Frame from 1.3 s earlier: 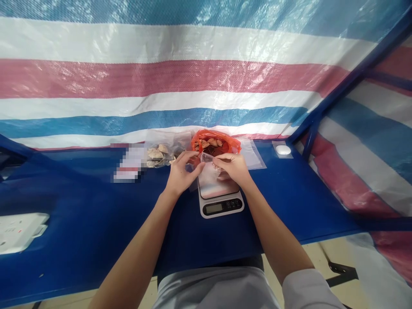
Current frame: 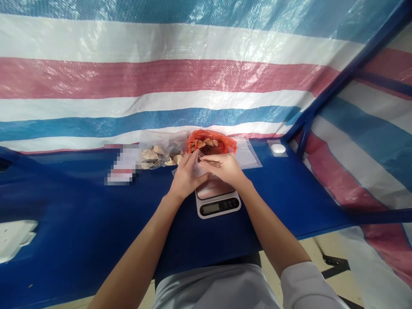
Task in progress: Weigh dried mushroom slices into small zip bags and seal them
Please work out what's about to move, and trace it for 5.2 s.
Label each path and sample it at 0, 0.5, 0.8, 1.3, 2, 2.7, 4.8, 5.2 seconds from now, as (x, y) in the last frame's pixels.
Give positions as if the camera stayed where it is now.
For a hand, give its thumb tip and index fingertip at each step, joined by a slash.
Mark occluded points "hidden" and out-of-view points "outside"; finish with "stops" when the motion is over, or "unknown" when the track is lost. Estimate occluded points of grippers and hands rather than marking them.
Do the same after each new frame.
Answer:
small clear zip bag: (201, 167) (200, 166) (199, 162) (194, 158) (188, 156) (191, 153) (194, 164) (191, 161)
left hand: (209, 172)/(201, 149) (211, 171)/(199, 147) (208, 163)/(200, 144) (202, 160)/(195, 144) (196, 157)/(188, 144) (201, 153)/(194, 139) (206, 162)/(195, 142) (203, 159)/(193, 142)
right hand: (199, 165)/(197, 161) (197, 163)/(195, 163) (202, 150)/(199, 150) (202, 147)/(201, 149) (202, 148)/(197, 145) (201, 143)/(204, 147) unknown

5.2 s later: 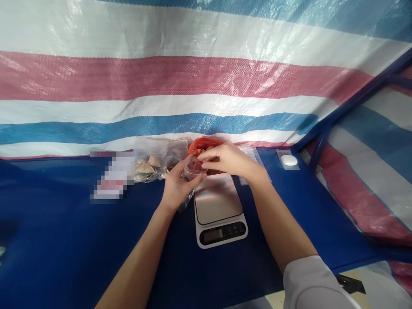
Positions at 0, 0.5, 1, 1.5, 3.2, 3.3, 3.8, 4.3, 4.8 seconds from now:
small clear zip bag: (191, 176) (191, 174) (191, 174) (191, 174) (194, 180) (193, 179) (189, 175) (179, 171) (178, 170)
left hand: (206, 174)/(195, 154) (203, 172)/(193, 153) (203, 173)/(194, 153) (204, 172)/(195, 154) (208, 178)/(202, 158) (208, 177)/(201, 157) (202, 173)/(192, 151) (191, 168)/(179, 148) (189, 167)/(179, 149)
right hand: (207, 163)/(200, 164) (213, 166)/(205, 165) (209, 164)/(208, 163) (205, 165)/(203, 164) (201, 171)/(196, 175) (201, 171)/(195, 175) (210, 161)/(202, 159) (201, 165)/(197, 162) (197, 163)/(192, 158)

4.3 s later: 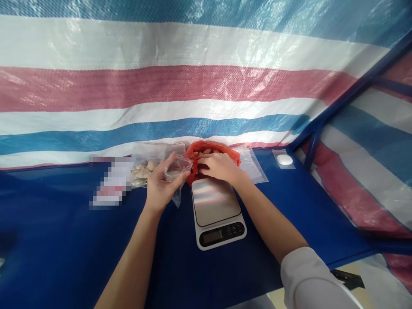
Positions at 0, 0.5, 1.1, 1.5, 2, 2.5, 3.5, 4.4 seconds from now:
small clear zip bag: (177, 175) (176, 174) (182, 177) (183, 178) (182, 176) (185, 177) (191, 183) (190, 184)
dried mushroom slice: hidden hidden hidden hidden (209, 164) (211, 166) (195, 173) (193, 176)
left hand: (189, 171)/(177, 153) (187, 170)/(177, 153) (194, 173)/(183, 155) (195, 174)/(185, 156) (194, 173)/(185, 156) (197, 174)/(187, 156) (207, 180)/(200, 162) (207, 181)/(199, 160)
right hand: (199, 168)/(195, 165) (195, 167)/(190, 162) (203, 165)/(198, 164) (207, 164)/(201, 163) (211, 166)/(207, 166) (212, 167)/(208, 167) (198, 172)/(192, 176) (198, 173)/(192, 177)

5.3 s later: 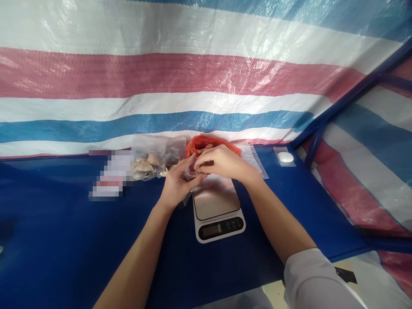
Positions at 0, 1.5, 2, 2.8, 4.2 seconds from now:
dried mushroom slice: hidden hidden (219, 151) (218, 154) (196, 163)
left hand: (207, 176)/(199, 155) (200, 170)/(189, 150) (202, 171)/(193, 152) (204, 172)/(195, 153) (207, 174)/(198, 152)
right hand: (201, 168)/(196, 174) (221, 155)/(216, 156) (223, 156)/(217, 154) (216, 158)/(211, 155) (200, 168)/(191, 170)

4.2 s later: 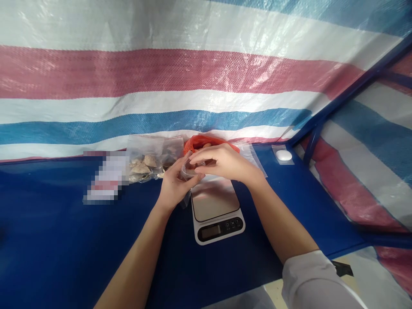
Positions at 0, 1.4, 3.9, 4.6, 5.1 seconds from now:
small clear zip bag: (188, 177) (184, 171) (189, 182) (219, 184) (217, 185)
left hand: (205, 175)/(195, 152) (195, 169)/(183, 149) (204, 182)/(196, 156) (209, 191)/(208, 173) (202, 194)/(203, 179)
right hand: (197, 169)/(188, 171) (201, 161)/(198, 159) unknown

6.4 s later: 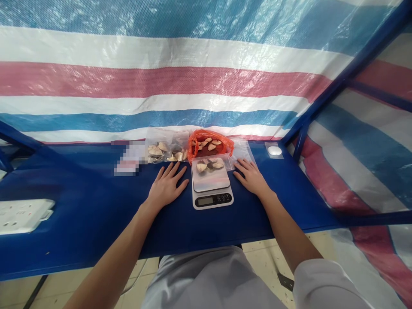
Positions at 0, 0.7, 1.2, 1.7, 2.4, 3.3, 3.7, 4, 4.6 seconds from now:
left hand: (187, 180)/(187, 167) (186, 177)/(186, 169) (200, 174)/(204, 165) (204, 168)/(207, 162) (217, 151)/(218, 151) (200, 146)/(199, 150) (196, 149)/(194, 153) stops
right hand: (235, 172)/(232, 164) (237, 167)/(233, 161) (229, 164)/(227, 164) (229, 167)/(227, 164) (224, 150)/(221, 150) (215, 147)/(215, 149) (213, 149)/(213, 152) stops

